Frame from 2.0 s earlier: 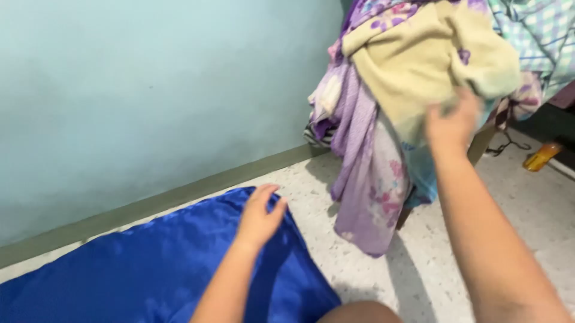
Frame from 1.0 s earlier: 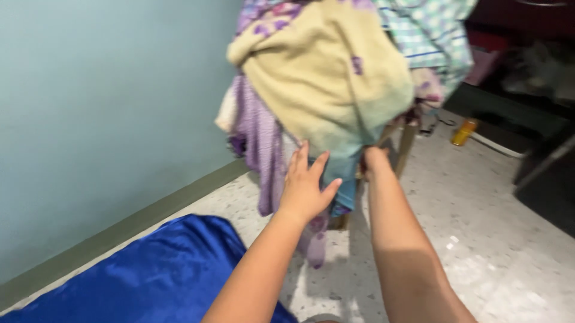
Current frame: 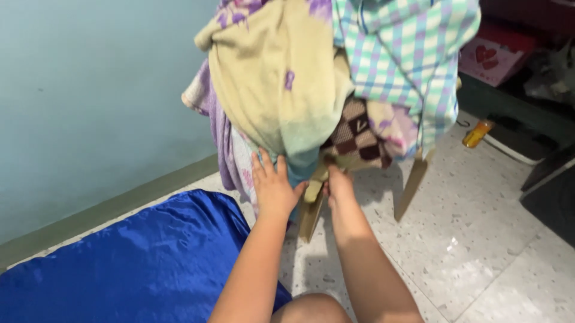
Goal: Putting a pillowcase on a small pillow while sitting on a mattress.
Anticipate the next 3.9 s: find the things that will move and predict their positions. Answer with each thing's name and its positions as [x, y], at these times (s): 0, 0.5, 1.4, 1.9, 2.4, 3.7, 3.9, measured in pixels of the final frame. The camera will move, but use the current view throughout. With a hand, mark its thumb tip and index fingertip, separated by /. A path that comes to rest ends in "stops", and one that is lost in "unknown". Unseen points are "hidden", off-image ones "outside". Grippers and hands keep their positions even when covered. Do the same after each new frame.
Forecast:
tan plastic chair: [368, 170] [353, 170] stops
green plaid sheet: [406, 54] [406, 54] [312, 42] [295, 83] outside outside outside
beige and purple floral blanket: [270, 90] [270, 90] [186, 117] [189, 154] hidden outside outside
pink pillow with brown checkered side: [355, 135] [355, 135] hidden hidden hidden [146, 274] [142, 271]
teal patterned cloth: hidden hidden hidden hidden [160, 190] [159, 213] [166, 222]
left hand: [305, 185]/[280, 155] [255, 162]/[239, 135] [269, 112]/[238, 69] [200, 194]/[180, 170] outside [147, 254]/[114, 242] [148, 264]/[105, 264]
right hand: [329, 162]/[328, 166] [313, 134]/[329, 138] [312, 123]/[348, 77] [369, 47]/[376, 33] [92, 212]/[93, 198] [182, 198]/[190, 182] [229, 196]/[246, 169]

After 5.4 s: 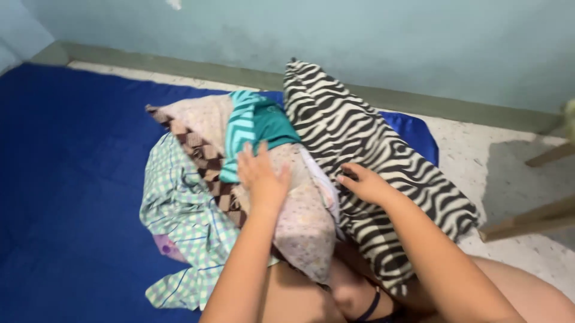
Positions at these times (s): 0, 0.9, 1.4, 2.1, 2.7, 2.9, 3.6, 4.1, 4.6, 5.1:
zebra-striped pillow: [373, 170] [315, 118] stops
pink pillow with brown checkered side: [247, 184] [218, 209] [190, 232] stops
teal patterned cloth: [256, 130] [218, 128] stops
yellow SpongeBob pillow: hidden outside outside [422, 170] [268, 181] [264, 177] [336, 197] [314, 229] [314, 222] [320, 233]
white cartoon-print pillowcase: hidden outside outside outside [326, 207] [277, 166] stops
left hand: [287, 164]/[263, 142] outside outside [326, 182]/[268, 134] [263, 203]/[233, 182] [254, 197]/[227, 181] [337, 223]/[332, 220] [313, 228]/[296, 201] [310, 236]/[303, 211] [294, 229]/[293, 224]
right hand: [341, 181]/[344, 167] outside outside [553, 109]/[505, 89] [324, 188]/[319, 184] [328, 194]/[325, 195] [390, 181]/[397, 172] [345, 228]/[338, 213] [363, 167]/[358, 164] [370, 214]/[360, 204]

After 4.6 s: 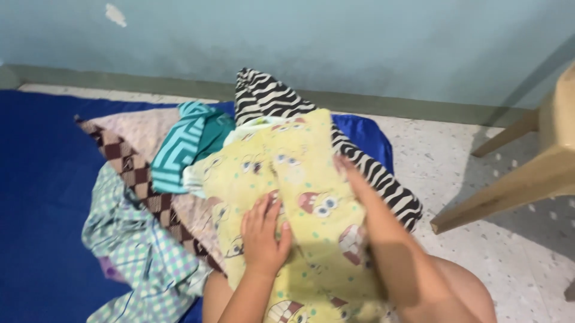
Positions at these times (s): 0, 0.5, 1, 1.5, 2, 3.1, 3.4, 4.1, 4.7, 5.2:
yellow SpongeBob pillow: [292, 215] [297, 225] [318, 236] [328, 244] [328, 244] [328, 244] [328, 244] [351, 255] [347, 237] [399, 250]
white cartoon-print pillowcase: [229, 144] [229, 144] [468, 137] [352, 115] [282, 198] [288, 111] [270, 153] [348, 129] [286, 171] [350, 171]
left hand: [285, 225]/[277, 201] [270, 220]/[268, 216] [290, 217]/[283, 213] [262, 127]/[264, 122] [181, 185]/[147, 146] [169, 181]/[172, 165] [164, 209]/[154, 189] [238, 159]/[233, 130] [269, 209]/[260, 184] [273, 201]/[251, 186]
right hand: [337, 160]/[333, 159] [343, 203]/[334, 195] [572, 151]/[508, 117] [429, 132]/[405, 114] [331, 183]/[350, 136] [374, 127]/[373, 114] [358, 144]/[364, 124] [395, 151]/[419, 101] [372, 192]/[377, 181] [454, 187]/[452, 149]

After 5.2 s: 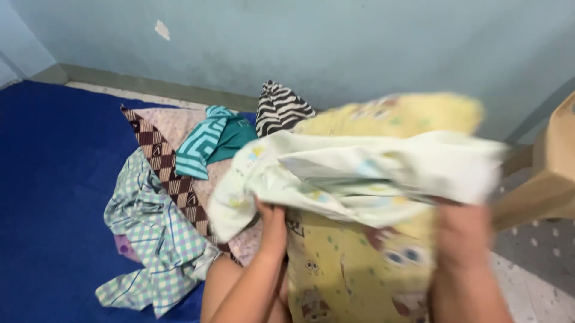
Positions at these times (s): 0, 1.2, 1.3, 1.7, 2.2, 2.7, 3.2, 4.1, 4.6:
yellow SpongeBob pillow: [377, 229] [348, 194] stops
white cartoon-print pillowcase: [350, 175] [298, 170] [297, 173] [294, 223] [267, 111] [280, 135] [293, 152] [307, 138] [302, 149]
left hand: [280, 195]/[261, 180] [284, 198]/[279, 176] [278, 203]/[279, 182] [270, 259]/[285, 233] [169, 163]/[165, 145] [291, 185]/[279, 175] [315, 202]/[309, 190] [192, 158]/[177, 131] [200, 161]/[176, 143]
right hand: [434, 191]/[436, 160] [323, 246]/[333, 239] [339, 201]/[346, 204] [301, 205]/[289, 192] [361, 96]/[367, 77] [343, 178]/[338, 164] [342, 185]/[343, 174] [406, 152]/[405, 117] [411, 159]/[399, 129]

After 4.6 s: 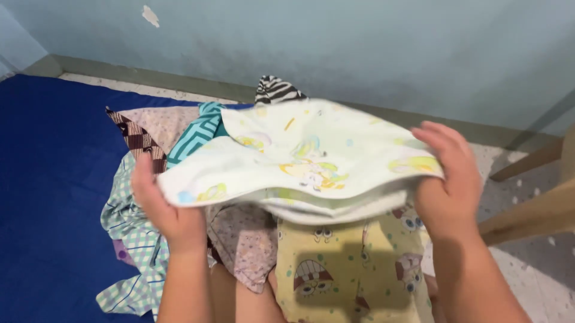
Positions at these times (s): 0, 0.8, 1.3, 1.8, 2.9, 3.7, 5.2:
yellow SpongeBob pillow: [350, 256] [350, 256] [350, 256] [350, 256] [504, 245] [380, 282] [380, 288]
white cartoon-print pillowcase: [301, 161] [292, 187] [296, 208] [287, 202] [262, 144] [281, 173] [305, 180]
left hand: [188, 178]/[160, 159] [245, 222]/[242, 225] [247, 226]/[244, 223] [324, 233]/[313, 201] [285, 130]/[299, 129] [291, 197]/[286, 176] [273, 234]/[258, 210]
right hand: [427, 170]/[413, 137] [379, 211]/[367, 187] [381, 220]/[371, 203] [384, 204]/[396, 185] outside/[552, 123] [322, 209]/[336, 210] [370, 190]/[375, 182]

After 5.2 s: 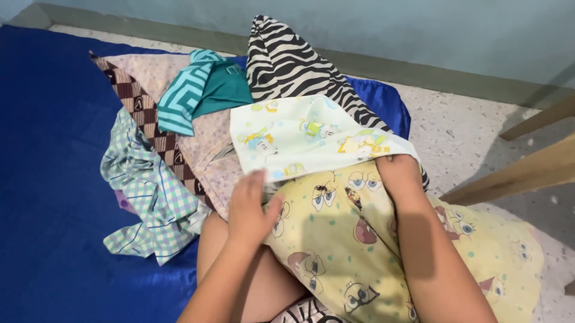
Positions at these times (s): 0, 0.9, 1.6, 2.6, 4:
yellow SpongeBob pillow: [386, 247] [401, 231] [419, 241] [408, 260] [442, 248]
white cartoon-print pillowcase: [310, 139] [288, 140] [297, 146] [288, 162] [370, 145]
left hand: [277, 194]/[261, 170] [264, 193]/[259, 180] [309, 182]/[304, 169] [329, 186]/[328, 158] [308, 174]/[299, 161]
right hand: [379, 150]/[384, 141] [317, 200]/[323, 170] [321, 199]/[334, 179] [349, 203]/[369, 170] [329, 232]/[352, 185]

